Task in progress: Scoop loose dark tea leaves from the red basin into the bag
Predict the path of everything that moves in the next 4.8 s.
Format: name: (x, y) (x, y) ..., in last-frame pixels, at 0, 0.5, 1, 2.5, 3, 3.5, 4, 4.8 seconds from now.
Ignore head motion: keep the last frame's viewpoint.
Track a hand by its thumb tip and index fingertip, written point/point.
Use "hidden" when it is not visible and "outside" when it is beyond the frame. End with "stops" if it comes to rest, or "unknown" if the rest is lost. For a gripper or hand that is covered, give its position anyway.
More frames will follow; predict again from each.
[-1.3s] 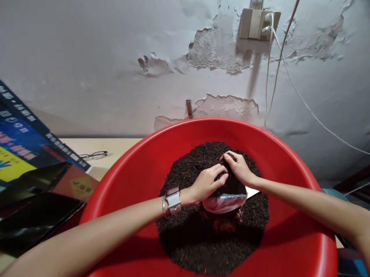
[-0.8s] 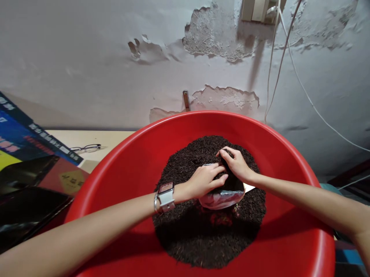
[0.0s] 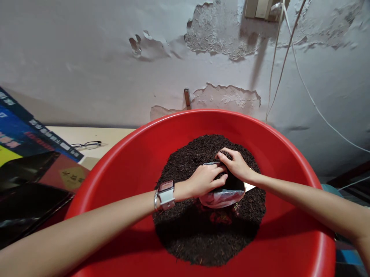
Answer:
loose dark tea leaves: (226, 165) (226, 166) (225, 166) (223, 166) (211, 151) (214, 156) (217, 163) (229, 186)
left hand: (225, 176)/(225, 176) (225, 177)/(225, 177) (224, 178)/(225, 178) (223, 167)/(220, 169) (194, 171)/(183, 157) (200, 184)/(199, 173) (207, 171)/(206, 165) (233, 198)/(237, 183)
right hand: (218, 154)/(218, 160) (217, 156)/(217, 162) (216, 157)/(217, 164) (224, 152)/(224, 165) (236, 147)/(235, 144) (232, 173)/(232, 163) (225, 159)/(226, 157) (224, 150)/(228, 153)

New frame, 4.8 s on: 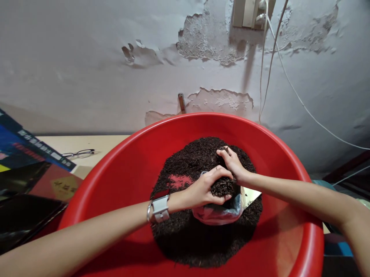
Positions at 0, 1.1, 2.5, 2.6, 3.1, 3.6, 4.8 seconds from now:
loose dark tea leaves: (223, 185) (225, 192) (224, 192) (224, 192) (218, 166) (217, 170) (208, 157)
left hand: (228, 197)/(232, 182) (226, 208)/(233, 193) (230, 204)/(232, 194) (232, 202)/(228, 195) (212, 162)/(208, 181) (212, 165)/(209, 182) (189, 149)/(187, 149)
right hand: (218, 151)/(222, 154) (212, 156)/(215, 158) (211, 156)/(215, 157) (211, 157)/(215, 157) (215, 157)/(221, 164) (214, 163)/(218, 178) (225, 150)/(232, 148)

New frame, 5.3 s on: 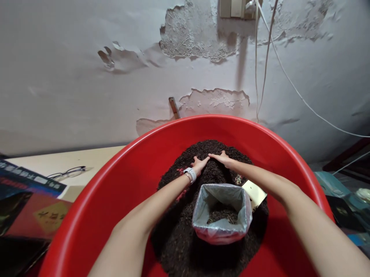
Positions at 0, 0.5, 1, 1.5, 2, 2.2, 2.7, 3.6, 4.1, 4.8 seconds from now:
loose dark tea leaves: (212, 167) (213, 148) (221, 177) (223, 185) (222, 185) (223, 185) (222, 185) (223, 187) (224, 188) (225, 183)
right hand: (209, 156)/(221, 152) (221, 138)/(220, 142) (224, 157)/(226, 162) stops

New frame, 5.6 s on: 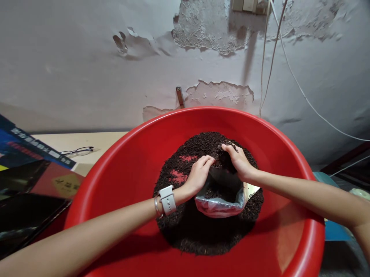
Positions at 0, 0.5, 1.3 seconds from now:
loose dark tea leaves: (225, 158) (222, 163) (218, 167)
right hand: (223, 146)/(225, 151) (214, 159)/(222, 168) (212, 173)/(204, 173)

